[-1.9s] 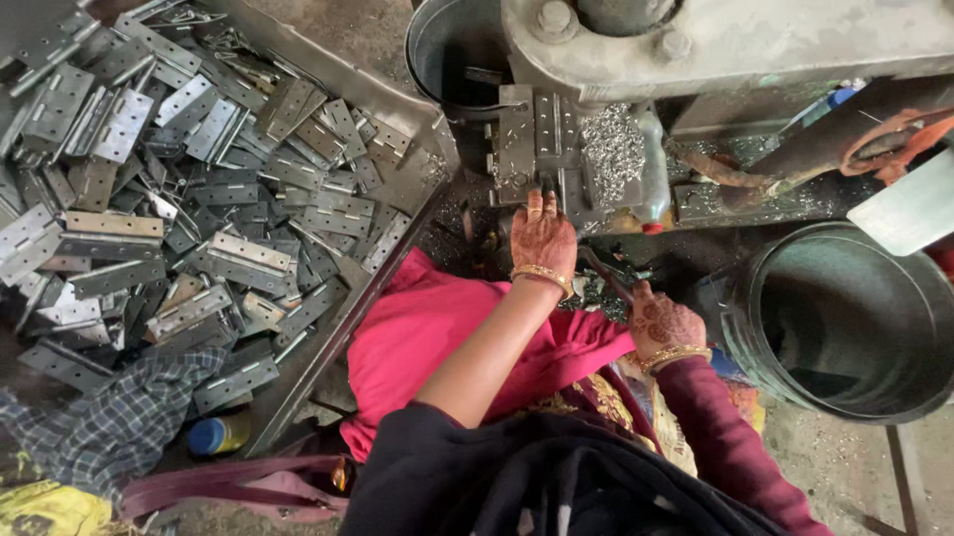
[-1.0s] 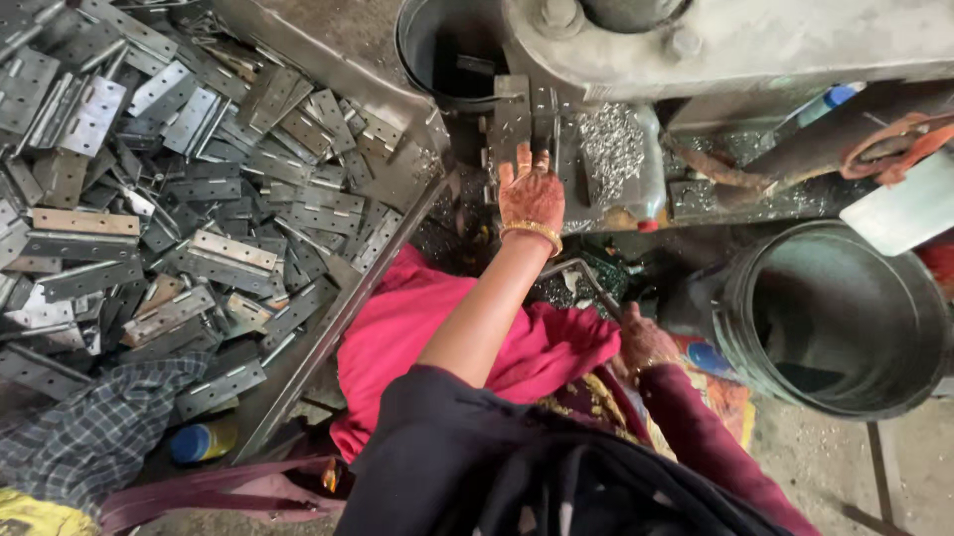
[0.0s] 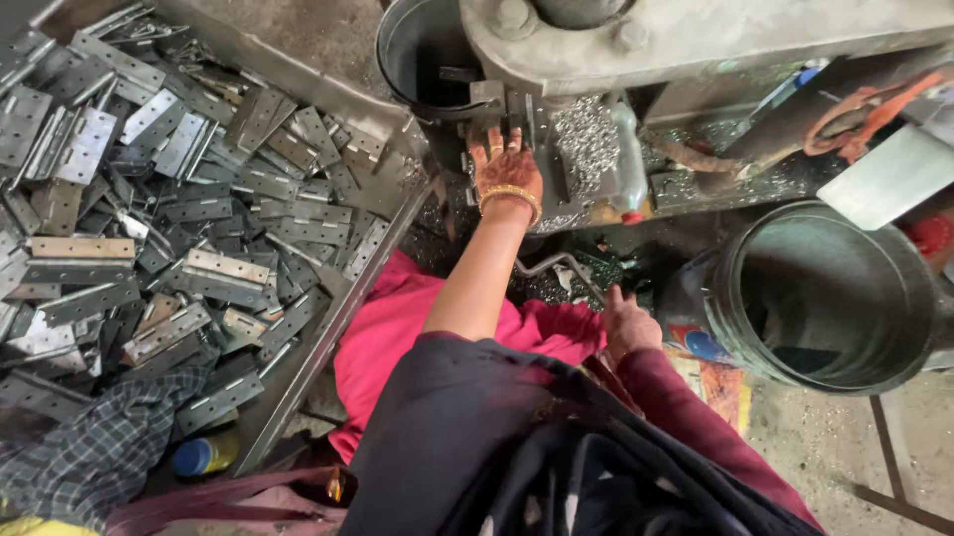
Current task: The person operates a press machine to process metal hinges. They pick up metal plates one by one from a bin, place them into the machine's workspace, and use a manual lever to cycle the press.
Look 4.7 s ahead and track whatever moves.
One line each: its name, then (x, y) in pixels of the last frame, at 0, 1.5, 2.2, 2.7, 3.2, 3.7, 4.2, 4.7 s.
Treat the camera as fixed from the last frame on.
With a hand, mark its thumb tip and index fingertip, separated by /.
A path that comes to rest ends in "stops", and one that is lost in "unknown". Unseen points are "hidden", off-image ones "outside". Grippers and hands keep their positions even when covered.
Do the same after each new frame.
steel hinge: (525, 127) (533, 182) (521, 158) (514, 139) (511, 131) (528, 128) stops
steel hinge: hidden hidden hidden hidden hidden (313, 228) (321, 227) (426, 186)
left hand: (527, 158)/(524, 144) (527, 237)/(521, 227) (527, 196)/(522, 190) (517, 184)/(510, 163) (512, 176)/(508, 163) (350, 241)/(290, 212) (322, 248)/(284, 227) (404, 218)/(404, 191)
right hand: (614, 316)/(616, 291) (616, 296)/(626, 286) (615, 322)/(624, 309) (595, 337)/(606, 311) (593, 342)/(606, 311) (619, 324)/(628, 312) (615, 325)/(624, 310) (606, 327)/(615, 316)

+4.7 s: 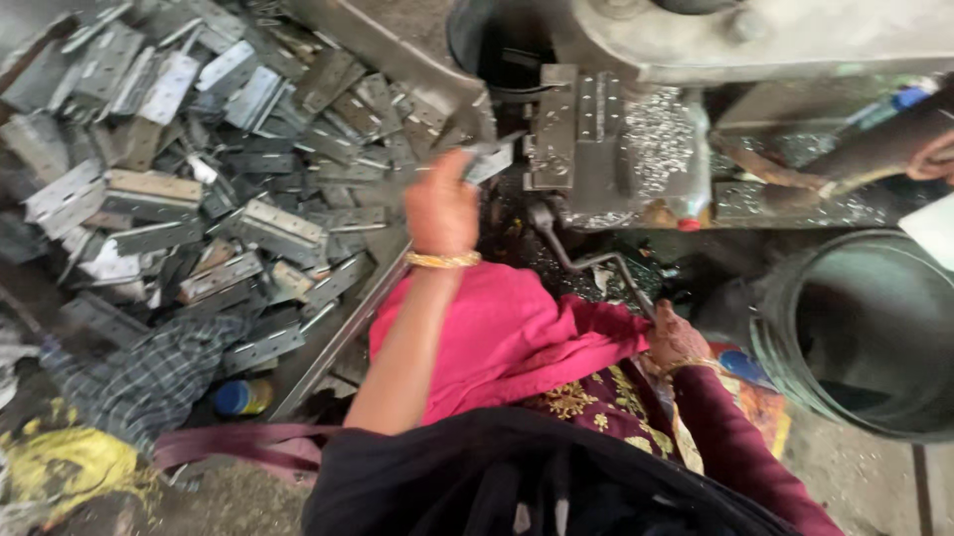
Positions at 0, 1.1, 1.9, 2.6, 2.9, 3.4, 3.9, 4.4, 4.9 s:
steel hinge: (489, 159) (582, 161) (596, 146) (599, 108) (603, 119) (620, 153) (593, 165) (597, 164) (599, 141)
left hand: (463, 190)/(466, 162) (587, 206)/(582, 197) (593, 193)/(592, 178) (593, 159)/(590, 148) (592, 160)/(592, 140) (636, 180)/(630, 176) (600, 199)/(589, 199) (594, 203)/(587, 201) (599, 182)/(590, 180)
right hand: (649, 326)/(660, 316) (648, 326)/(657, 317) (655, 319)/(662, 310) (659, 321)/(674, 298) (657, 320)/(667, 297) (654, 308)/(669, 282) (658, 301)/(671, 279) (650, 313)/(667, 303) (639, 318)/(655, 317)

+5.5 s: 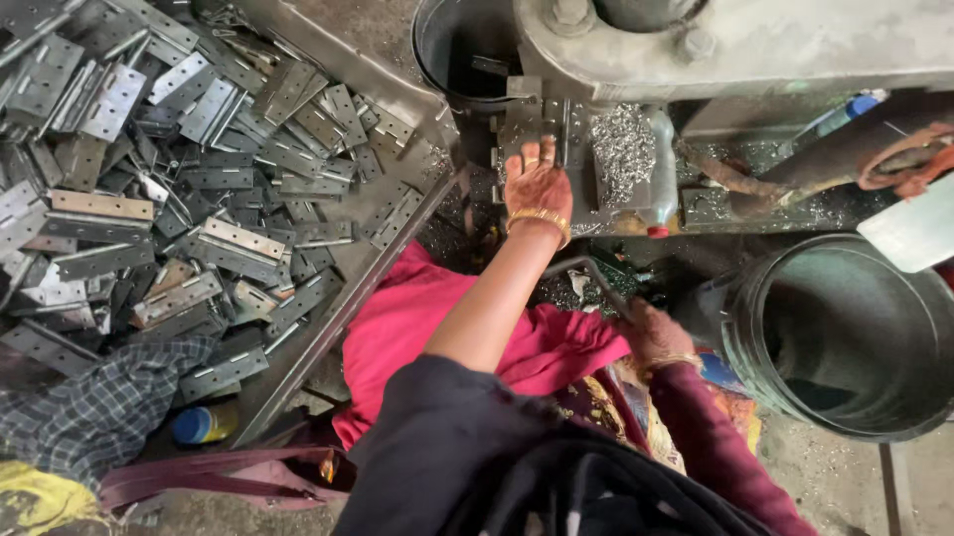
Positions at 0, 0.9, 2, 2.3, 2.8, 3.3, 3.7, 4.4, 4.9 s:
steel hinge: (560, 132) (570, 117) (570, 117) (564, 119) (568, 105) hidden hidden hidden hidden
steel hinge: (395, 217) (377, 181) (572, 178) (560, 170) (565, 159) (556, 135) (557, 137) (554, 134) (586, 188)
left hand: (549, 188)/(547, 187) (410, 201)/(379, 166) (591, 231)/(577, 196) (565, 195)/(557, 186) (564, 196)/(560, 185) (559, 188)/(554, 168) (562, 182)/(559, 160) (552, 170)/(552, 147) (563, 232)/(559, 206)
right hand: (615, 324)/(634, 318) (626, 308)/(647, 292) (631, 308)/(644, 292) (628, 301)/(645, 292) (617, 307)/(638, 306) (604, 318)/(619, 314) (605, 318)/(624, 311) (613, 321)/(632, 318) (629, 309)/(650, 286)

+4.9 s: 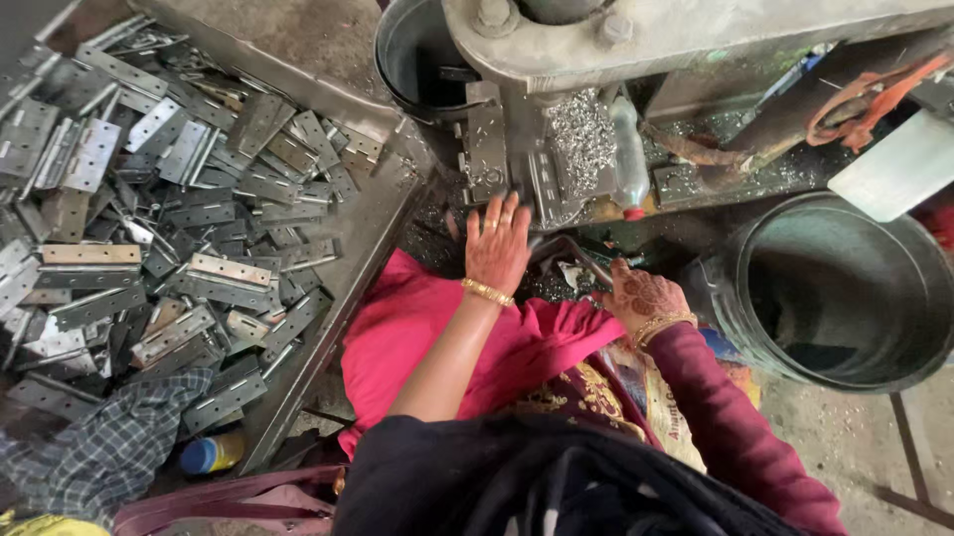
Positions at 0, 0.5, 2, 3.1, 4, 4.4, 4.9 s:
bent metal press lever: (586, 261) (582, 263) (582, 283) (590, 254) (593, 246) (593, 246) (583, 253)
steel hinge: (546, 186) (534, 169) (523, 140) (519, 121) stops
steel hinge: hidden hidden hidden (309, 149) (472, 250) (516, 241) (529, 186)
left hand: (530, 230)/(522, 206) (537, 188)/(531, 179) (518, 186)/(516, 169) (343, 165)/(310, 148) (469, 259)/(459, 230) (491, 230)/(497, 209) (532, 216)/(527, 202)
right hand: (602, 297)/(620, 273) (598, 301)/(614, 271) (590, 322)/(602, 309) (607, 278)/(633, 266) (489, 315)/(490, 246) (542, 252)/(537, 226) (604, 277)/(620, 260)

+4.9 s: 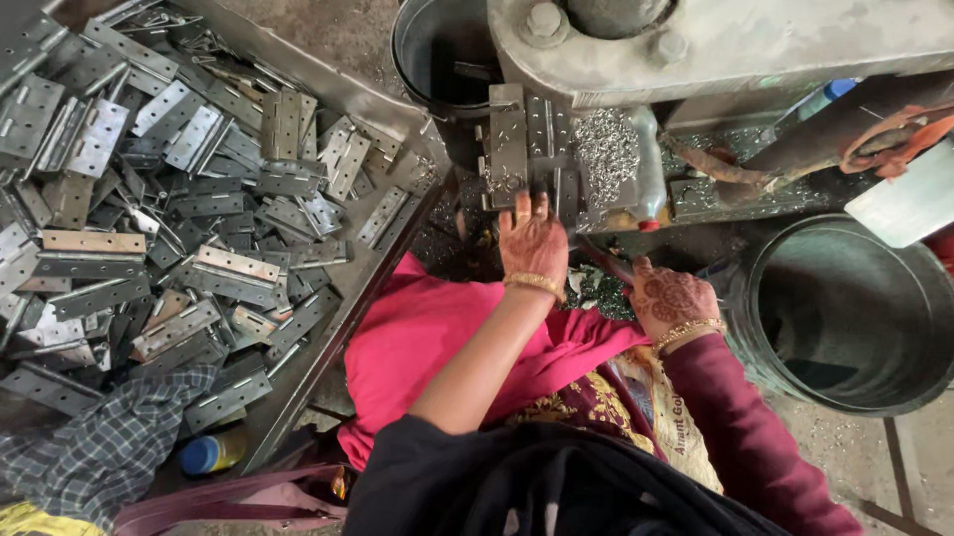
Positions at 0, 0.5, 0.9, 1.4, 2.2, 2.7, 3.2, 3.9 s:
bent metal press lever: (605, 262) (598, 280) (599, 283) (600, 275) (596, 271) (596, 272) (602, 278) (598, 293)
steel hinge: (552, 191) (548, 179) (546, 173) (548, 164) (545, 138) (557, 172) (562, 167) (550, 171)
left hand: (554, 221)/(547, 207) (550, 212)/(541, 194) (550, 209)/(542, 187) (547, 197)/(542, 176) (545, 170)/(543, 155) (558, 220)/(535, 186) (575, 200)/(569, 191) (543, 200)/(540, 176)
right hand: (625, 287)/(640, 270) (625, 322)/(640, 310) (616, 321)/(633, 313) (626, 322)/(644, 313) (629, 314)/(644, 312) (609, 305)/(635, 297) (612, 308)/(630, 287) (607, 330)/(622, 323)

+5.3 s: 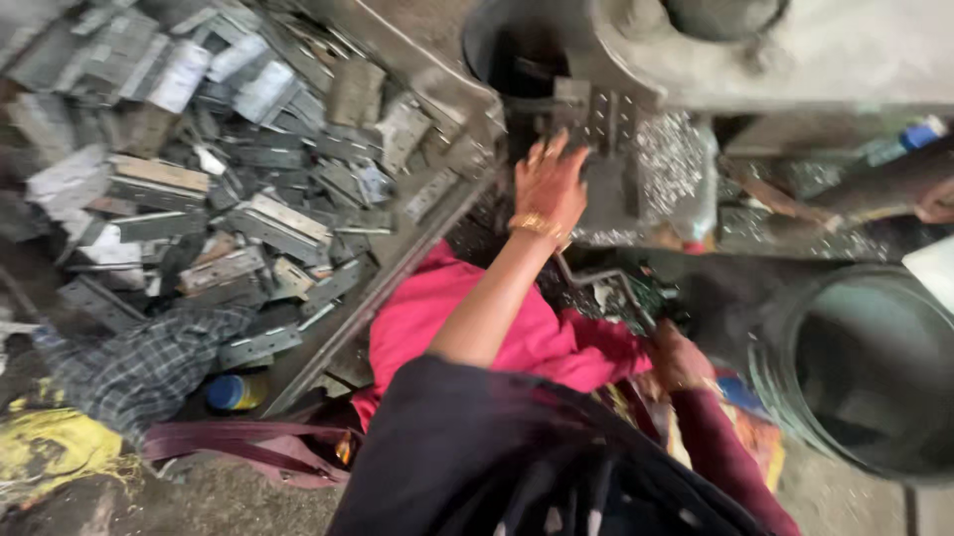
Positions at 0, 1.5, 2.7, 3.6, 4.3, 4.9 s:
steel hinge: (428, 195) (596, 163) (601, 136) (617, 180) (607, 191) (603, 174)
left hand: (570, 197)/(583, 147) (604, 190)/(594, 180) (595, 174)/(590, 164) (614, 242)/(593, 201) (593, 234)/(588, 222) (597, 206)/(592, 193)
right hand: (644, 334)/(661, 328) (650, 320)/(667, 315) (648, 329)/(667, 329) (650, 316)/(673, 295) (661, 313)/(677, 303) (643, 331)/(658, 321)

